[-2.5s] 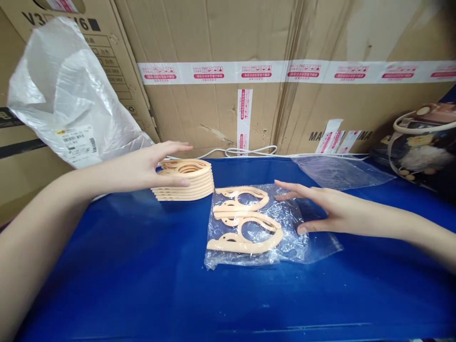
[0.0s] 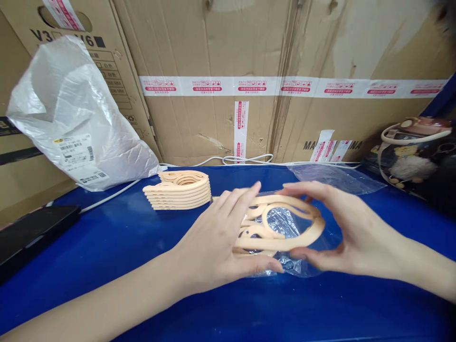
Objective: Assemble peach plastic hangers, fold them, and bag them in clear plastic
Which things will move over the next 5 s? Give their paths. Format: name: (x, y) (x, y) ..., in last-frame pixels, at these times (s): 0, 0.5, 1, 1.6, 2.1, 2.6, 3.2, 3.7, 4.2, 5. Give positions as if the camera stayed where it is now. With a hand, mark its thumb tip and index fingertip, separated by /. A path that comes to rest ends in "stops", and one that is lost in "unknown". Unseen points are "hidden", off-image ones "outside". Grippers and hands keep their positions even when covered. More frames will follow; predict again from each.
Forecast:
peach folding hanger: (276, 224) (313, 214) (287, 220) (256, 228) (252, 228) (254, 225) (244, 209) stops
peach folding hanger: (180, 180) (180, 180) (180, 180) (180, 180) (180, 180) (180, 180) (180, 180) (181, 179) (222, 182) (261, 209)
clear plastic bag with hangers: (274, 237) (268, 236) (283, 269) (288, 268) (287, 267) (286, 265) (270, 241) stops
left hand: (278, 263)/(263, 185) (255, 246)/(256, 211) (210, 215)/(230, 212) (222, 217)/(230, 217) (221, 215)/(229, 218) (239, 248)/(242, 240) (207, 189)/(211, 168) (173, 188)/(181, 165) (216, 203)/(219, 166) (255, 240)/(255, 180)
right hand: (296, 242)/(289, 184) (333, 221)/(316, 192) unknown

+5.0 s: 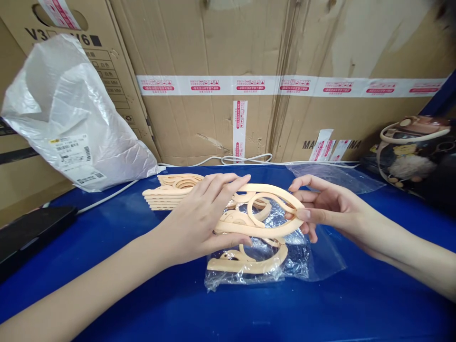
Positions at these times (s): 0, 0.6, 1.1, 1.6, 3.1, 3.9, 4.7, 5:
peach folding hanger: (258, 211) (278, 222) (323, 217) (281, 241) (251, 249) stops
left hand: (253, 242)/(253, 181) (268, 261)/(260, 189) (207, 267)/(195, 267) (211, 267)/(205, 269) (218, 267)/(205, 276) (204, 209)/(191, 219) (174, 193)/(180, 166) (174, 192)/(181, 170)
right hand: (295, 212)/(290, 194) (299, 244)/(283, 188) (346, 234)/(306, 196) (312, 262)/(275, 212) (292, 255)/(265, 213) (292, 253)/(264, 215) (289, 207)/(276, 190) (289, 209)/(276, 188)

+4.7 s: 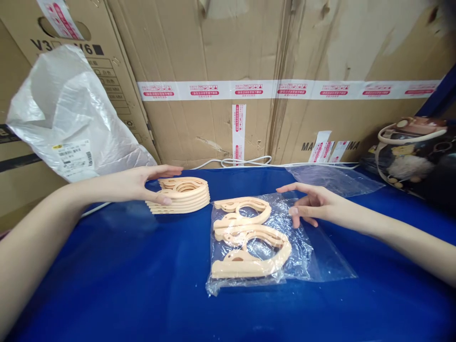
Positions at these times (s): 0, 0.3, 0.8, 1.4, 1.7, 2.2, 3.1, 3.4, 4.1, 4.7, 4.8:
peach folding hanger: (181, 184) (181, 185) (226, 192) (263, 227) (264, 227) (267, 229) (319, 211) (277, 222) (254, 223) stops
left hand: (175, 196)/(181, 169) (175, 196)/(182, 173) (221, 214)/(221, 172) (262, 261)/(255, 199) (259, 261)/(254, 195) (263, 262)/(260, 202) (247, 248)/(244, 199) (248, 249)/(247, 201) (247, 239)/(249, 205) (259, 243)/(272, 216) (270, 244)/(280, 220)
right hand: (288, 210)/(275, 193) (288, 211)/(276, 190) (297, 195)/(289, 183) (291, 225)/(275, 200) (288, 223)/(273, 199) (288, 263)/(275, 201) (333, 224)/(302, 188) (299, 241)/(275, 195) (289, 228)/(273, 194) (287, 200)/(286, 184) (288, 199)/(287, 184)

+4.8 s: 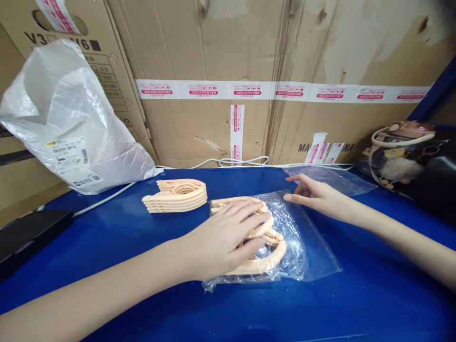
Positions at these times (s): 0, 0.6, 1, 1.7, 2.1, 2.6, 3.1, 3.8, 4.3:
peach folding hanger: (253, 257) (253, 257) (248, 244) (242, 227) (243, 226) (249, 197) (248, 191) (246, 182) (246, 182)
peach folding hanger: (249, 219) (249, 216) (248, 215) (238, 204) (242, 206) (245, 184) (254, 170) (245, 171) (245, 171)
clear plastic bag with hangers: (268, 240) (273, 242) (271, 227) (238, 215) (243, 216) (247, 190) (255, 175) (249, 177) (249, 177)
clear plastic bag: (331, 181) (331, 181) (331, 181) (331, 181) (331, 181) (331, 181) (327, 206) (279, 274) (264, 241)
left hand: (265, 242)/(275, 219) (292, 241)/(298, 217) (338, 255)/(339, 257) (244, 248)/(247, 244) (250, 230)/(252, 216) (249, 210)/(261, 198) (255, 187)/(265, 171) (217, 235)/(228, 220) (237, 256)/(227, 204)
right hand: (284, 198)/(283, 184) (289, 193)/(275, 174) (272, 188)/(266, 193) (256, 189)/(248, 189) (249, 204)/(237, 203) (267, 167)/(258, 167) (306, 210)/(301, 208) (294, 217)/(291, 219) (281, 252)/(257, 220)

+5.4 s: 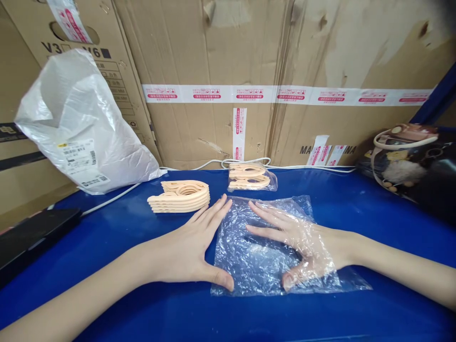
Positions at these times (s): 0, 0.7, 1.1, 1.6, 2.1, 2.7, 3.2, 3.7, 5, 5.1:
peach folding hanger: (182, 188) (182, 188) (182, 188) (183, 189) (242, 197) (249, 209) (310, 205) (269, 227) (237, 225) (238, 224)
clear plastic bag: (274, 247) (271, 253) (261, 251) (259, 258) (257, 268) (257, 268) (258, 266) (260, 269) (258, 266) (259, 265)
left hand: (230, 286)/(229, 200) (223, 283)/(226, 194) (182, 186)/(180, 163) (178, 197)/(180, 178) (234, 216)/(240, 177) (248, 236)/(244, 185) (244, 275)/(237, 192) (242, 287)/(239, 212) (232, 243)/(235, 204) (233, 240)/(236, 203)
right hand: (285, 288)/(248, 227) (328, 273)/(281, 221) (320, 272)/(275, 212) (307, 257)/(278, 230) (281, 195)/(270, 186) (274, 210)/(264, 191) (312, 218)/(299, 186) (277, 249)/(269, 213) (270, 226)/(260, 212) (272, 228)/(261, 215)

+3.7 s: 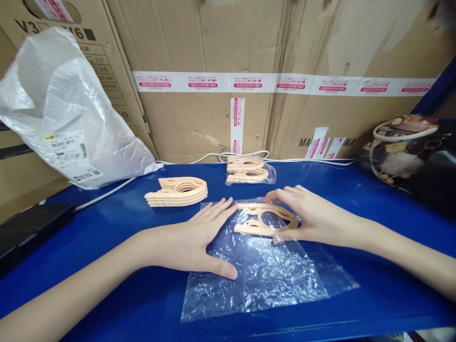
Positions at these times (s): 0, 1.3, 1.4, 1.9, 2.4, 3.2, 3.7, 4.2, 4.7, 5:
peach folding hanger: (266, 219) (235, 217) (235, 216) stops
peach folding hanger: (179, 185) (179, 185) (179, 185) (179, 185) (179, 185) (246, 206) (252, 209) (260, 218) (280, 200) (315, 208)
clear plastic bag: (258, 260) (256, 258) (256, 257) (257, 253) (257, 250) (259, 255) (259, 255) (259, 255) (259, 255) (259, 246)
left hand: (239, 279)/(236, 204) (229, 235)/(233, 196) (230, 233)/(234, 196) (231, 229)/(237, 197) (180, 198)/(187, 167) (239, 229)/(253, 180) (246, 239)/(247, 181) (261, 246)/(257, 191) (252, 269)/(251, 181) (203, 286)/(222, 204)
right hand: (275, 241)/(267, 205) (268, 218)/(258, 205) (270, 220)/(259, 208) (273, 218)/(259, 205) (292, 250)/(262, 199) (280, 205)/(273, 188) (281, 211)/(269, 188) (276, 244)/(264, 185) (294, 223)/(276, 174) (332, 217)/(301, 185)

